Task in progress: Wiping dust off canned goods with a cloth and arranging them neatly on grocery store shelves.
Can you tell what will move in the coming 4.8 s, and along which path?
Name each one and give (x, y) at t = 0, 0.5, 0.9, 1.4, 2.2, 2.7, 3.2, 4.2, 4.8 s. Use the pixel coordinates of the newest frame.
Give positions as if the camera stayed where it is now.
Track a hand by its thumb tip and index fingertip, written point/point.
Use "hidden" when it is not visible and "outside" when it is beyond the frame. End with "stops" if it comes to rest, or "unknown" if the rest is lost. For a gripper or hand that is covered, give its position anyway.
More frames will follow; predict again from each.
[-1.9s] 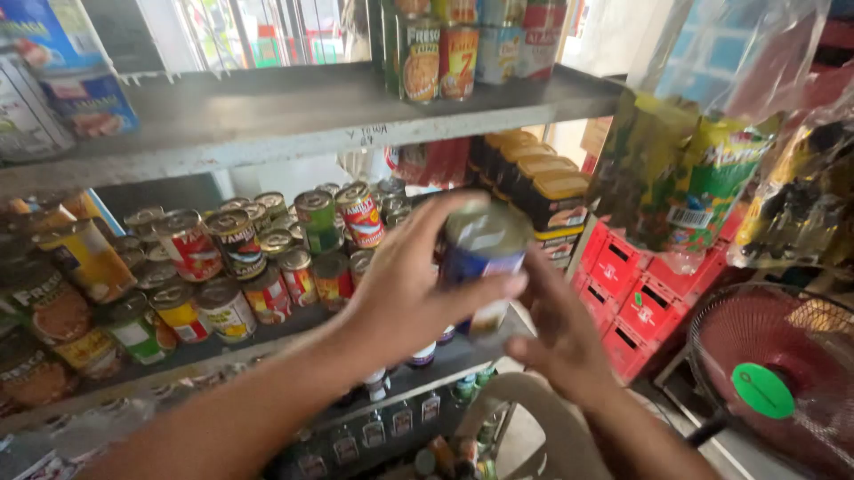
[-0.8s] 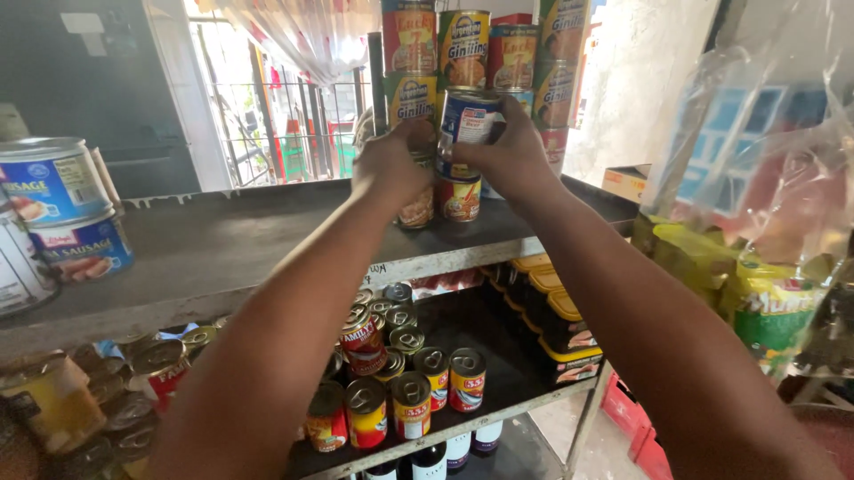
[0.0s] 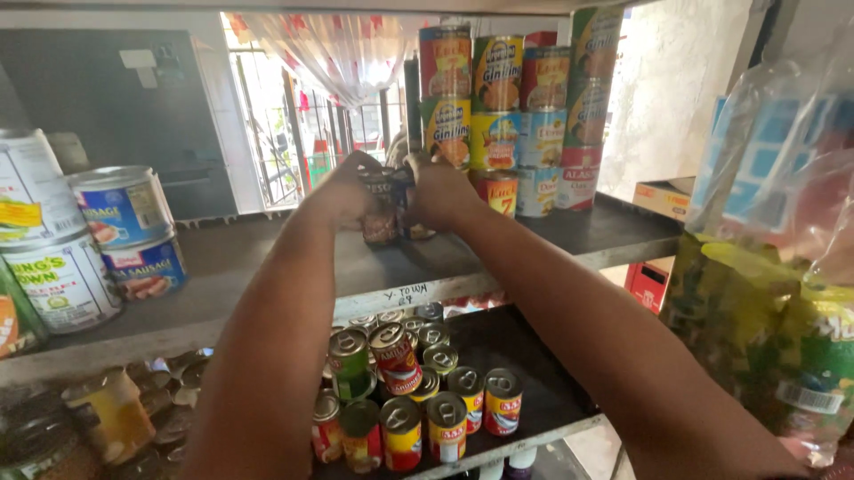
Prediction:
blue and white labeled can: (411, 204) (411, 207) (418, 210) (410, 212) (395, 219) stops
red Lucky 7 can: (498, 197) (498, 197) (488, 204) (480, 209) (437, 216) stops
left hand: (378, 199)/(375, 168) (382, 209)/(372, 169) (409, 210)/(385, 156) (415, 213)/(404, 176) (410, 200)/(406, 178) outside/(267, 467) outside outside outside
right hand: (407, 215)/(411, 158) (401, 224)/(409, 173) (415, 189)/(436, 147) (469, 208)/(483, 169) (429, 195)/(453, 144) outside/(304, 455) outside outside outside

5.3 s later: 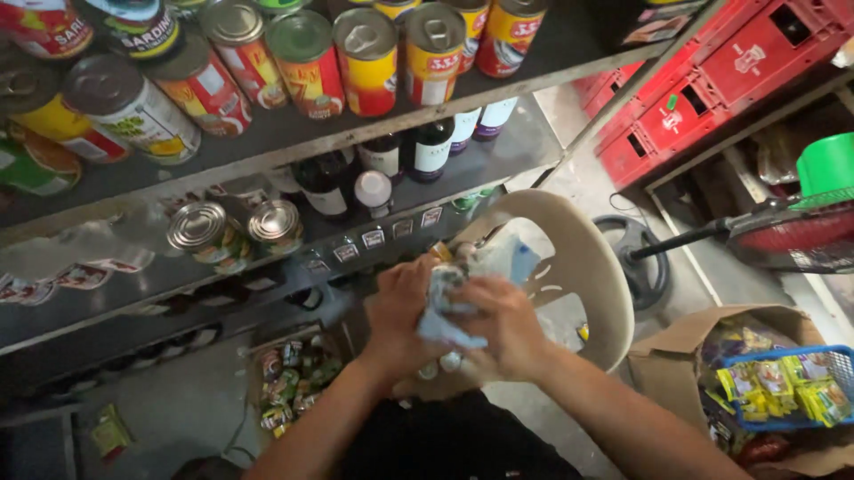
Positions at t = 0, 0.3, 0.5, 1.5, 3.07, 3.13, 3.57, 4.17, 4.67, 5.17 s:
light blue cloth: (460, 304) (481, 308) (466, 312) hidden hidden hidden hidden hidden hidden hidden
short green Del Monte can: (440, 291) (449, 284) (463, 276) (474, 280) hidden hidden (662, 162) hidden hidden outside
left hand: (464, 342)/(432, 257) (461, 315)/(434, 245) (477, 317)/(450, 240) (498, 313)/(464, 250) unknown
right hand: (457, 342)/(444, 314) (486, 329)/(477, 304) (465, 322)/(457, 300) (484, 235)/(457, 239) unknown

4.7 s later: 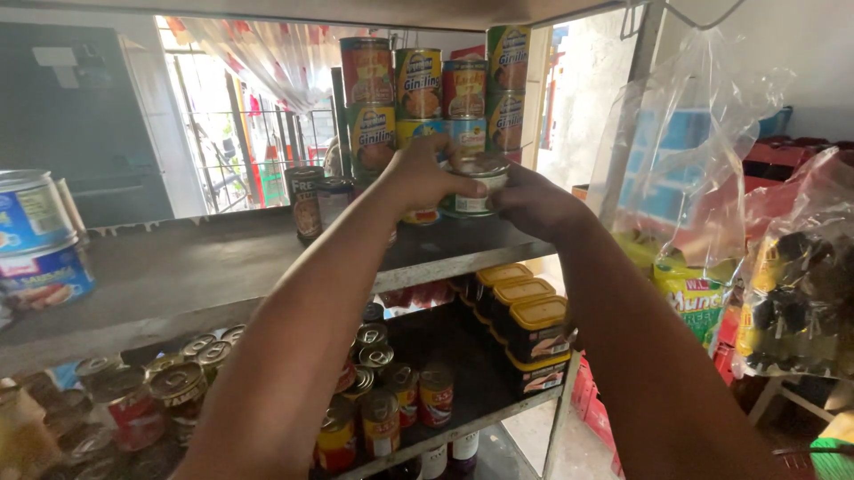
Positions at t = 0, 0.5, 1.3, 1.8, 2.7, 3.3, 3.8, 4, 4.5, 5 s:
short green Del Monte can: (476, 185) (457, 210) (463, 213) (468, 213) (528, 207) (525, 203) (512, 215) (512, 215) hidden hidden
left hand: (480, 193)/(450, 172) (466, 204)/(444, 189) (450, 197)/(461, 182) (441, 210)/(449, 199) (515, 188)/(516, 189) (508, 186)/(508, 192) (496, 190)/(500, 184) (483, 214)/(485, 209) (299, 478)/(305, 462) outside
right hand: (492, 206)/(475, 167) (466, 232)/(461, 184) (473, 225)/(462, 193) (510, 191)/(506, 178) (561, 192)/(555, 180) (536, 204)/(537, 199) (543, 193)/(560, 160) (544, 195)/(543, 167) (376, 438)/(370, 436) outside

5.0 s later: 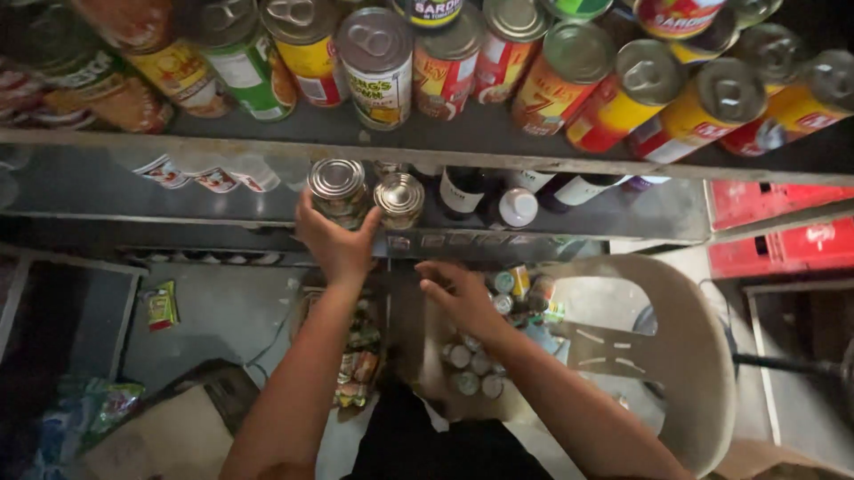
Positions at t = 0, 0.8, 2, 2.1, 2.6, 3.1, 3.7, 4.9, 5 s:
light blue cloth: (536, 341) (541, 344) (579, 330) (558, 350) (601, 301) (619, 324) (615, 328) (566, 328) (558, 318)
short green Del Monte can: (338, 187) (409, 281) (578, 344) (572, 340) (587, 375) (605, 360) (621, 387) (525, 323) (509, 331)
left hand: (377, 211)/(305, 187) (441, 295)/(386, 260) (578, 370)/(555, 307) (563, 351)/(552, 306) (590, 385)/(552, 305) (588, 392)/(586, 308) (597, 399)/(599, 323) (506, 319)/(526, 308) (488, 320)/(510, 311)
right hand: (425, 282)/(421, 267) (507, 334)/(525, 298) (585, 363)/(587, 348) (566, 387)/(568, 366) (721, 302)/(709, 268) (650, 333)/(651, 304) (630, 319)/(655, 311) (577, 321)/(582, 321) (567, 309)/(573, 308)

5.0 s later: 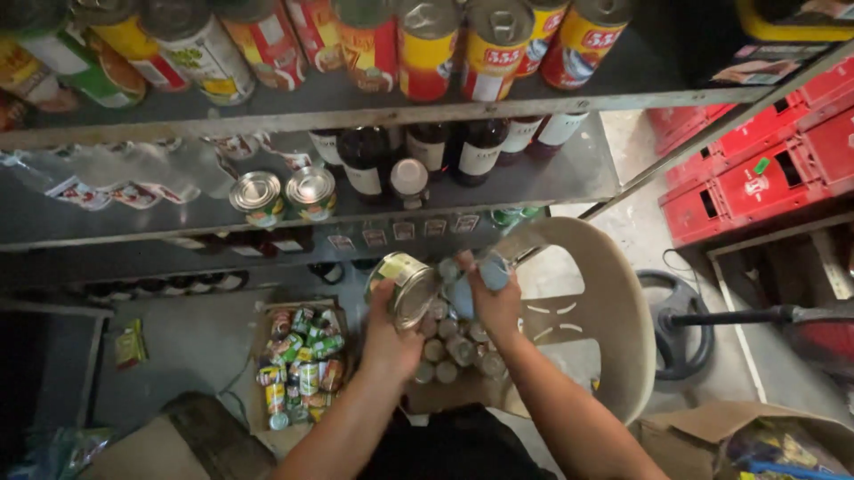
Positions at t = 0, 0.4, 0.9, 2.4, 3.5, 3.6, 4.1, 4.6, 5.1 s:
light blue cloth: (478, 281) (461, 315) hidden hidden hidden hidden hidden hidden hidden
left hand: (384, 284)/(411, 274) (387, 310)/(385, 268) (437, 352)/(375, 242) unknown
right hand: (470, 265)/(480, 265) (433, 349)/(441, 307) (451, 302)/(460, 265) unknown

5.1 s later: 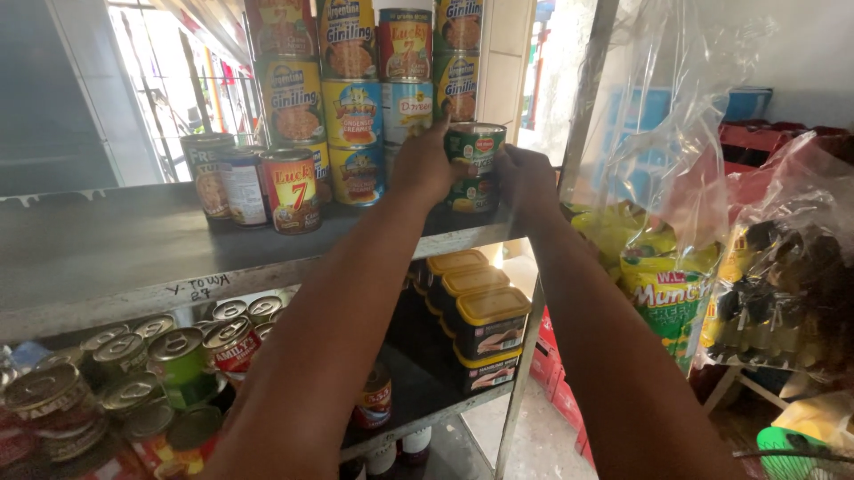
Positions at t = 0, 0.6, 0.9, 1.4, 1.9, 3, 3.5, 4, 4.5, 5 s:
left hand: (476, 174)/(444, 107) (373, 313)/(382, 299) outside outside outside outside outside outside outside outside
right hand: (499, 151)/(492, 157) (497, 207)/(497, 179) outside outside outside outside outside outside outside outside

